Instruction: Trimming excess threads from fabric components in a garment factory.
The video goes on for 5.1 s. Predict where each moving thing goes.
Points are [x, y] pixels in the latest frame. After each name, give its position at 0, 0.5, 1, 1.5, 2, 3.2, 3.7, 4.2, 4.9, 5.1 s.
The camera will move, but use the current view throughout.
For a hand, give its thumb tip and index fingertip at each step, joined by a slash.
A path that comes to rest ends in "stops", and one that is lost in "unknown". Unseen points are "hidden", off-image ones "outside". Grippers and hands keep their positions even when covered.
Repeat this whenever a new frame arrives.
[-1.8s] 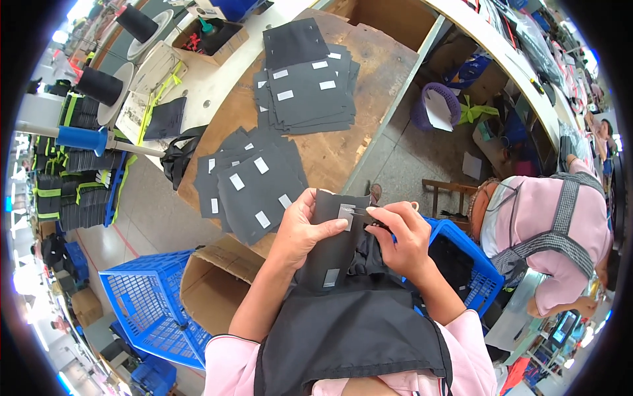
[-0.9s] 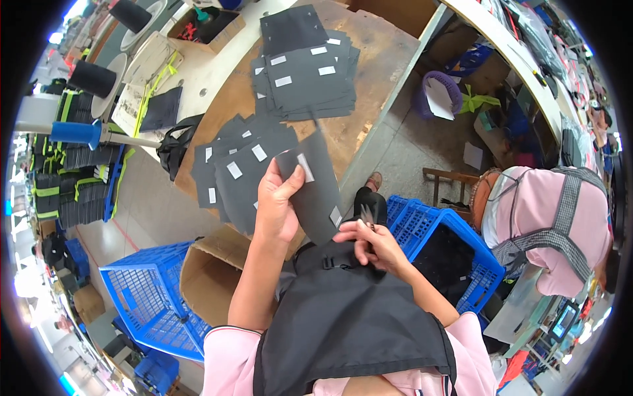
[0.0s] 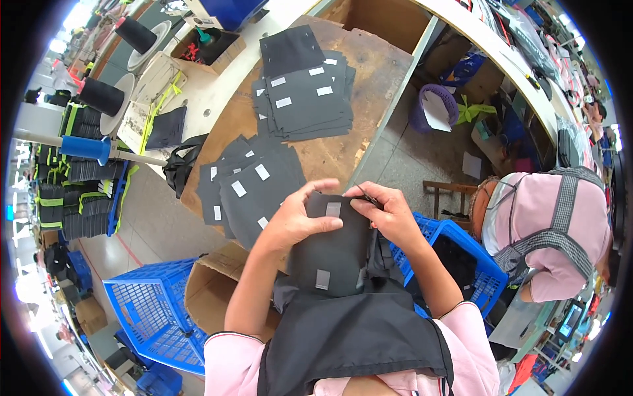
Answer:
thread snips: [371, 200] [354, 217] [358, 215] [380, 194] [373, 200] [338, 101] [348, 107] [412, 191] [371, 225] [371, 223]
dark fabric panel with tabs: [330, 245] [322, 246] [323, 247] [328, 243] [343, 238] [268, 187] [264, 194] stops
dark fabric panel with tabs: [308, 107] [308, 107] [308, 107] [308, 107] [308, 107] [308, 107] [313, 105] [352, 216] [342, 221] [342, 224]
left hand: [342, 230]/[331, 181] [344, 224]/[327, 214] [344, 224]/[329, 215] [340, 219]/[339, 215] [331, 206]/[329, 207] [281, 194]/[262, 170] [286, 165]/[255, 141] [342, 218]/[346, 181] [355, 232]/[342, 187] [358, 231]/[343, 186]
right hand: [354, 208]/[349, 198] [358, 225]/[355, 207] [363, 225]/[362, 208] [367, 201]/[368, 172] [361, 206]/[367, 192] [331, 107]/[345, 94] [341, 114]/[347, 105] [396, 199]/[397, 185] [371, 231]/[375, 215] [375, 231]/[377, 217]

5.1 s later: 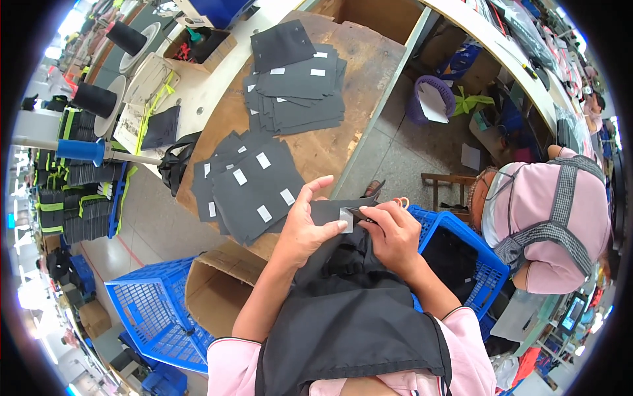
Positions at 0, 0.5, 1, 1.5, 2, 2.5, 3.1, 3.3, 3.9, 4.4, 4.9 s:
thread snips: [361, 216] [394, 206] [349, 195] [348, 216] [367, 202] [351, 199] [360, 221] [371, 194] [360, 219] [351, 211] [339, 109]
dark fabric panel with tabs: [331, 218] [354, 208] [322, 228] [324, 238] [309, 192] [328, 241] [326, 237] [330, 232] [337, 240] [335, 237] [253, 199]
left hand: [347, 224]/[331, 179] [347, 218]/[350, 197] [338, 229]/[331, 209] [334, 225]/[325, 215] [276, 199]/[271, 180] [342, 230]/[336, 203] [339, 223]/[336, 212] [331, 214]/[332, 204] [327, 215]/[328, 210] [327, 214]/[327, 212] [247, 193]/[212, 171]
right hand: [366, 224]/[367, 210] [383, 211]/[381, 198] [336, 211]/[340, 203] [353, 223]/[351, 210] [351, 208]/[351, 215] [338, 206]/[343, 192] [361, 227]/[364, 214] [363, 207]/[361, 181] [359, 223]/[363, 206] [357, 217]/[357, 206] [333, 112]/[339, 103]

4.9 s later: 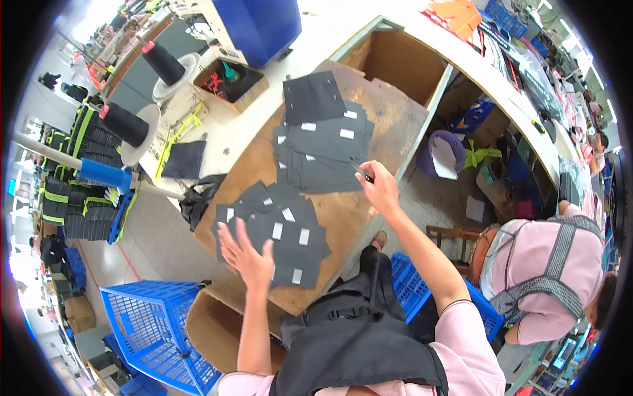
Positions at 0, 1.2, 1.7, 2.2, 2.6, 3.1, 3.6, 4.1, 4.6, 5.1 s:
thread snips: [364, 174] [363, 181] [380, 252] [369, 282] [367, 281] [367, 279] [362, 279] [386, 270] [373, 281] [372, 276]
dark fabric panel with tabs: [313, 97] [338, 188] [348, 274] [346, 290] [348, 300] [344, 297] [341, 298] [351, 298] stops
left hand: [269, 245]/[238, 221] [339, 213]/[318, 181] [355, 269]/[352, 257] [334, 264]/[338, 263] [340, 266]/[344, 267] [338, 266]/[341, 266] [336, 267]/[338, 265] [340, 276]/[339, 264] [352, 284]/[351, 273] [351, 282]/[350, 273]
right hand: [359, 177]/[365, 169] [346, 190]/[349, 175] [367, 258]/[372, 254] [367, 287]/[372, 271] [369, 286]/[373, 275] [370, 285]/[371, 276] [369, 283]/[368, 275] [373, 281]/[385, 278] [376, 286]/[379, 274] [377, 282]/[379, 273]

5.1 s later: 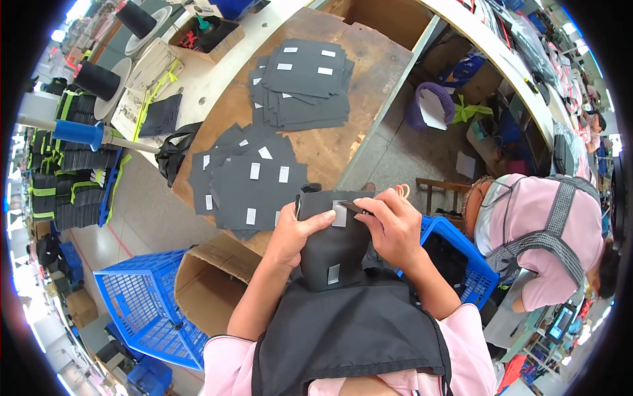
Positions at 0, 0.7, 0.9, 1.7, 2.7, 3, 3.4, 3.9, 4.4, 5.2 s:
thread snips: [356, 208] [386, 200] [392, 195] [356, 216] [352, 218] [356, 221] [355, 221] [385, 213] [380, 215] [357, 145]
dark fabric panel with tabs: [332, 241] [322, 186] [340, 185] [326, 239] [324, 241] [325, 242] [326, 242] [336, 233] [336, 227] [266, 200]
left hand: [332, 214]/[332, 206] [291, 194]/[288, 177] [310, 215]/[231, 164] [349, 226]/[342, 204] [348, 231]/[341, 210] [350, 233]/[342, 213] [351, 233]/[344, 214] [331, 213]/[331, 201] [326, 210]/[323, 203] [251, 188]/[232, 174]
right hand: [362, 216]/[363, 203] [367, 203]/[371, 206] [377, 193]/[380, 193] [363, 223]/[361, 209] [362, 225]/[359, 213] [363, 227]/[366, 213] [364, 227]/[364, 215] [368, 225]/[375, 224] [373, 220]/[379, 200] [346, 150]/[353, 134]

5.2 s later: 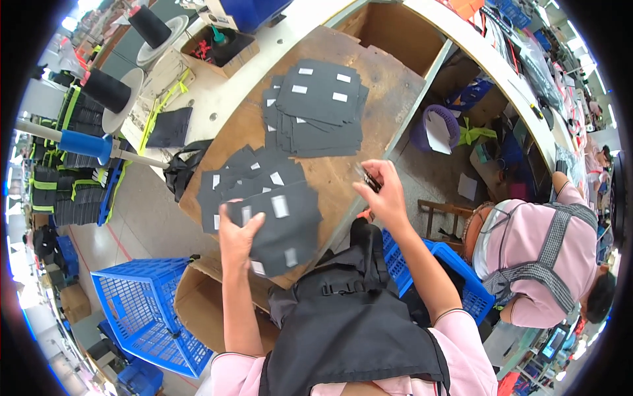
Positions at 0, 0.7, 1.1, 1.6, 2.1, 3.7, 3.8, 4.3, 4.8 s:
thread snips: [369, 179] [340, 112] [338, 222] [376, 216] [368, 243] [363, 249] [364, 248] [377, 251] [391, 228]
dark fabric panel with tabs: [277, 228] [261, 210] [255, 218] stops
dark fabric panel with tabs: [319, 91] [314, 89] [306, 181] [337, 255] [333, 274] [347, 276] [347, 275] [325, 229] [353, 248]
left hand: [264, 217]/[244, 199] [272, 208]/[247, 187] [303, 174]/[308, 165] [334, 225]/[335, 214] [337, 246]/[339, 236] [347, 253]/[335, 223] [346, 253]/[334, 221] [305, 210]/[287, 191] [361, 263]/[321, 185]
right hand: [358, 183]/[366, 168] [341, 116]/[344, 112] [339, 221]/[335, 212] [363, 221]/[366, 207] [366, 246]/[370, 232] [367, 257]/[371, 245] [366, 256]/[371, 244] [363, 262]/[361, 256] [368, 239]/[376, 231]

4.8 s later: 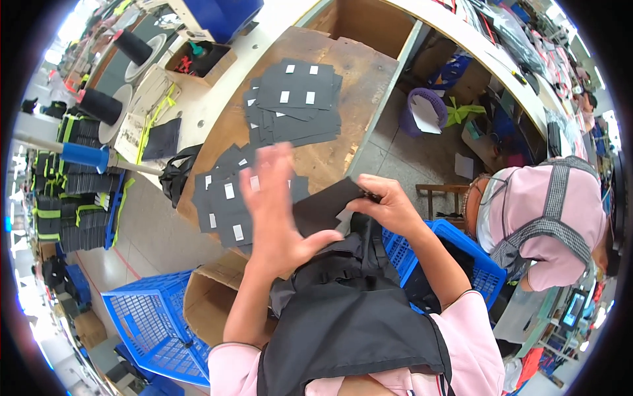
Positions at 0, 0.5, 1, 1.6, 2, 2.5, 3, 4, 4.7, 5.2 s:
thread snips: [370, 195] [349, 213] [358, 209] [348, 215] [378, 200] [370, 216] [336, 212] [316, 141] [340, 189] [354, 205]
dark fabric panel with tabs: [324, 210] [326, 240] [328, 242] [325, 245] [325, 243] [335, 246] [325, 241] [252, 208] stops
dark fabric panel with tabs: [297, 86] [297, 86] [297, 86] [297, 86] [297, 86] [297, 86] [297, 86] [289, 108] [316, 224] [315, 237]
left hand: [342, 230]/[286, 153] [338, 225]/[334, 209] [335, 227]/[332, 214] [339, 230]/[330, 211] [333, 230]/[329, 215] [319, 215]/[320, 215] [308, 211]/[307, 207] [279, 150]/[274, 144] [319, 200]/[320, 190] [325, 217]/[328, 207]
right hand: [349, 209]/[356, 200] [352, 221]/[351, 202] [356, 215]/[356, 202] [356, 223]/[356, 212] [371, 209]/[371, 181] [358, 218]/[366, 199] [342, 215]/[344, 204] [319, 145]/[315, 136] [340, 193]/[339, 175] [357, 207]/[356, 194]

